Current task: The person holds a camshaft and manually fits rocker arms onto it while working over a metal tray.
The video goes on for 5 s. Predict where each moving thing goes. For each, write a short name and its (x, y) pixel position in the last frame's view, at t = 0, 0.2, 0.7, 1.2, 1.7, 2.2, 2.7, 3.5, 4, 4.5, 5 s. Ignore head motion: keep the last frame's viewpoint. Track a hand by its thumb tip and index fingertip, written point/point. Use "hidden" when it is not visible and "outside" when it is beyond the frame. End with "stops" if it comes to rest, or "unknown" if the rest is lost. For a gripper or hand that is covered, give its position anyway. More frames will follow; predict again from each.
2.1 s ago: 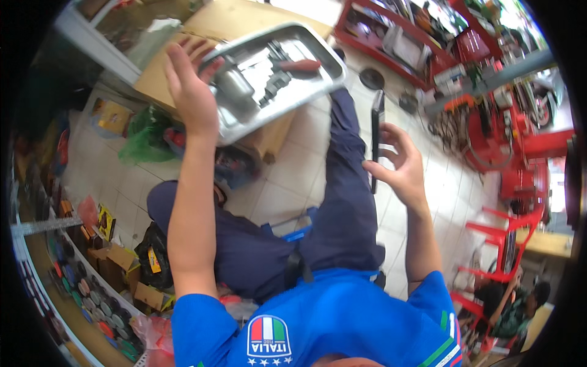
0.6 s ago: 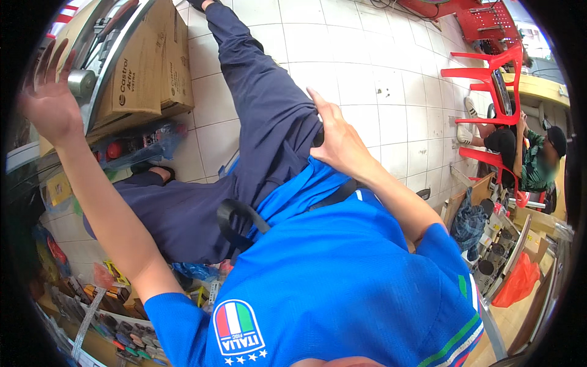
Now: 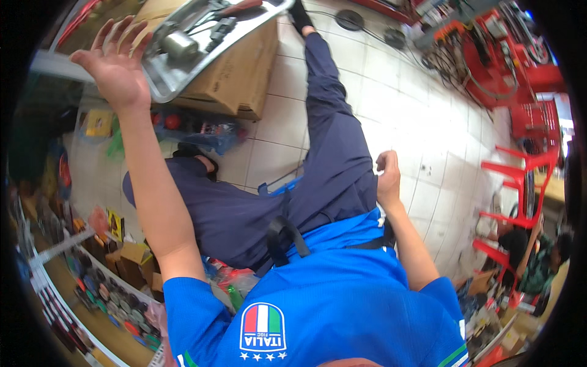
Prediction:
dark steel shaft assembly with hex bolt ends: (220, 33) (220, 33) (220, 33) (220, 33) (222, 39) (223, 24) (176, 17) (165, 14) (161, 13) (156, 16) (158, 17)
left hand: (70, 60)/(115, 23) (95, 50)/(103, 44) (150, 39)/(146, 52) (165, 37)/(151, 43) (156, 36)/(148, 43) (178, 28)/(167, 32) (191, 20)/(184, 10) (153, 11)/(175, 4) (151, 12)/(173, 3) (148, 12)/(164, 6) (145, 15)/(163, 9)
right hand: (371, 170)/(376, 163) (374, 184)/(377, 173) (232, 18)/(237, 4) (230, 17)/(233, 6) (235, 51)/(221, 33) (221, 32)/(223, 20) (178, 12)/(185, 12) outside/(192, 20) (187, 1)/(194, 17) outside/(193, 19) outside/(194, 13)

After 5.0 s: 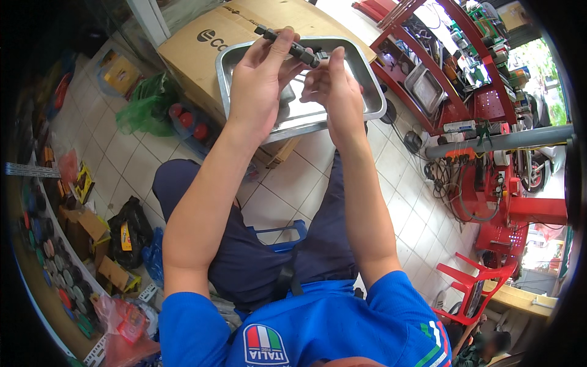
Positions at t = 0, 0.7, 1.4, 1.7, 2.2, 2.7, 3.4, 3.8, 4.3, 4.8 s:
dark steel shaft assembly with hex bolt ends: (293, 48) (291, 49) (285, 47) (286, 47) (290, 60) (298, 75) (303, 77) (299, 72) (296, 73) (284, 61)
left hand: (282, 33)/(294, 37) (281, 33)/(290, 36) (273, 32)/(286, 34) (275, 31)/(287, 35) (288, 34)/(294, 45) (315, 60)/(320, 68) (311, 89)/(308, 75) (312, 84)/(305, 70) (309, 83)/(302, 69) (302, 68)/(294, 51)
right hand: (330, 51)/(310, 63) (333, 46)/(304, 74) (318, 56)/(312, 62) (322, 55)/(311, 62) (344, 54)/(326, 60) (325, 52)/(315, 61) (329, 58)/(325, 64) (329, 59)/(323, 56) (316, 66)/(316, 64) (345, 52)/(345, 51)

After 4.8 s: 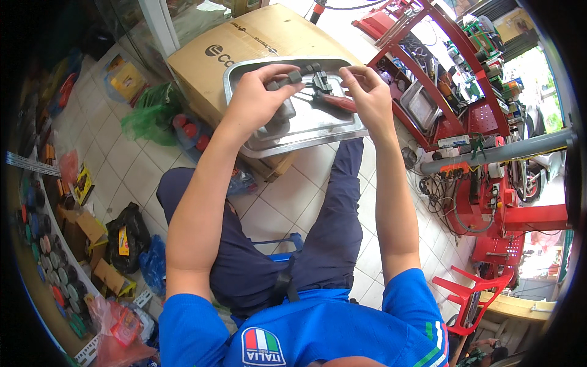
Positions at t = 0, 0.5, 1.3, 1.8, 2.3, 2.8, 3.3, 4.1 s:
dark steel shaft assembly with hex bolt ends: (286, 80) (296, 85) (298, 92) (338, 65) (336, 74) stops
left hand: (303, 86)/(296, 70) (299, 69)/(308, 77) (297, 56)/(309, 72) (316, 73)/(309, 73) (311, 79)/(307, 71) (321, 79)/(315, 64) (308, 72)/(301, 69) (316, 76)/(309, 69)
right hand: (342, 72)/(343, 71) (336, 68)/(331, 74) (311, 66)/(294, 73) (362, 52)/(334, 59) (355, 59)/(333, 64) stops

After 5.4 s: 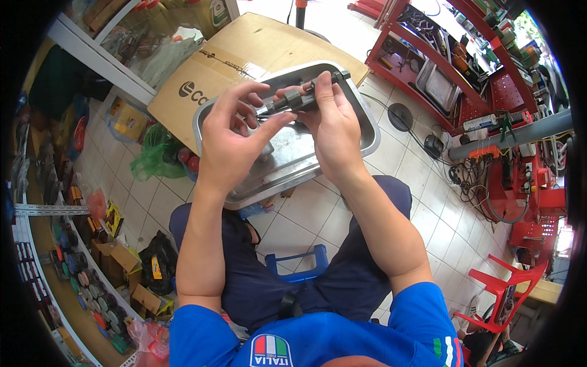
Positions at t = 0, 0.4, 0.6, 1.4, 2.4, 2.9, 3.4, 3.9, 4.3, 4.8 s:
dark steel shaft assembly with hex bolt ends: (301, 97) (302, 96) (301, 99) (275, 102) (275, 101) (271, 113) (269, 113) (264, 123) stops
left hand: (281, 111)/(269, 99) (277, 108)/(270, 100) (267, 102)/(263, 95) (283, 111)/(268, 74) (267, 97)/(252, 62) (269, 99)/(258, 64) (265, 94)/(258, 66) (252, 85)/(251, 65) (243, 83)/(246, 64) (240, 82)/(248, 64)
right hand: (330, 71)/(305, 86) (329, 72)/(303, 88) (320, 75)/(298, 90) (273, 128)/(276, 106) (267, 131)/(267, 110) (264, 132)/(263, 110) (263, 131)/(267, 113) (267, 123)/(263, 102) stops

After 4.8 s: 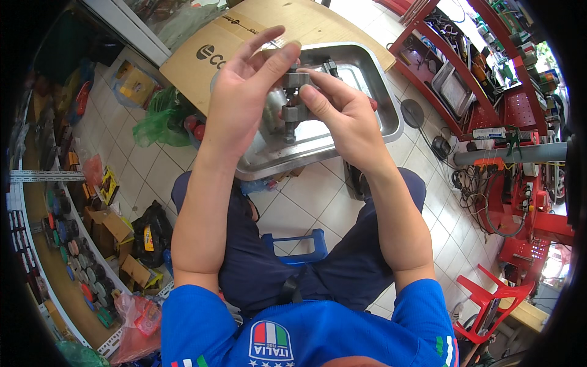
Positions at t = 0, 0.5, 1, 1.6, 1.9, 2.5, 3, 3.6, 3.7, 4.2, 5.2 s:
dark steel shaft assembly with hex bolt ends: (294, 95) (295, 96) (294, 96) (295, 95) (300, 95) (324, 89) (341, 81) (340, 89) (333, 83) (357, 70) (328, 93)
left hand: (276, 45)/(283, 30) (283, 50)/(284, 32) (285, 53)/(293, 36) (285, 63)/(284, 36) (270, 57)/(286, 39) (250, 14)/(278, 20) outside/(291, 7) outside/(291, 3) outside/(296, 0) outside/(309, 7) (319, 54)/(307, 41)
right hand: (302, 88)/(293, 71) (303, 89)/(294, 71) (304, 89)/(294, 71) (298, 94)/(292, 77) (300, 93)/(292, 79) (322, 86)/(313, 74) (333, 76)/(327, 62) (331, 81)/(330, 66) (329, 79)/(328, 62) (344, 65)/(340, 55) (327, 97)/(330, 80)

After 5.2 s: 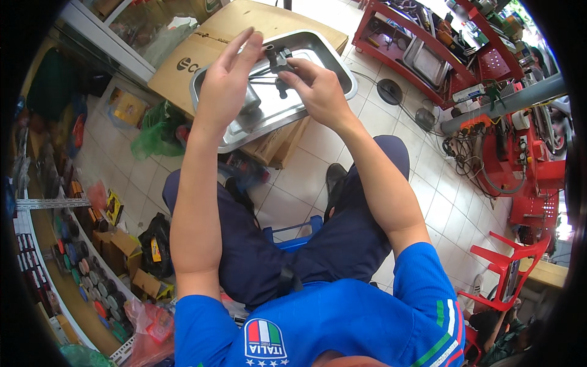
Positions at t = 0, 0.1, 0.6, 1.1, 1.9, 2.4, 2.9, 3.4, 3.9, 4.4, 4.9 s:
dark steel shaft assembly with hex bolt ends: (279, 70) (280, 73) (310, 48) (317, 57) (292, 71) (287, 85) (286, 91) (294, 90) stops
dark steel block tool with rod handle: (288, 58) (288, 58) (288, 58) (285, 62) (294, 39) (237, 15) (254, 19) (285, 39) (282, 39) (277, 34) (278, 36)
left hand: (257, 39)/(256, 35) (277, 54)/(267, 42) (276, 40)/(267, 31) (276, 67)/(293, 50) (286, 44)/(300, 30) (238, 13)/(235, 5) (238, 17)/(252, 14) (274, 27)/(282, 25) (277, 27)/(285, 34) (271, 22)/(278, 28) (270, 26)/(276, 29)
right hand: (282, 76)/(284, 63) (283, 78)/(284, 65) (311, 49)/(311, 48) (317, 63)/(323, 60) (301, 83)/(306, 71) (295, 96)/(296, 86) (289, 102)/(293, 89) (316, 27)/(304, 63) (308, 29)/(297, 50) (309, 13)/(300, 40) (306, 15)/(298, 46)

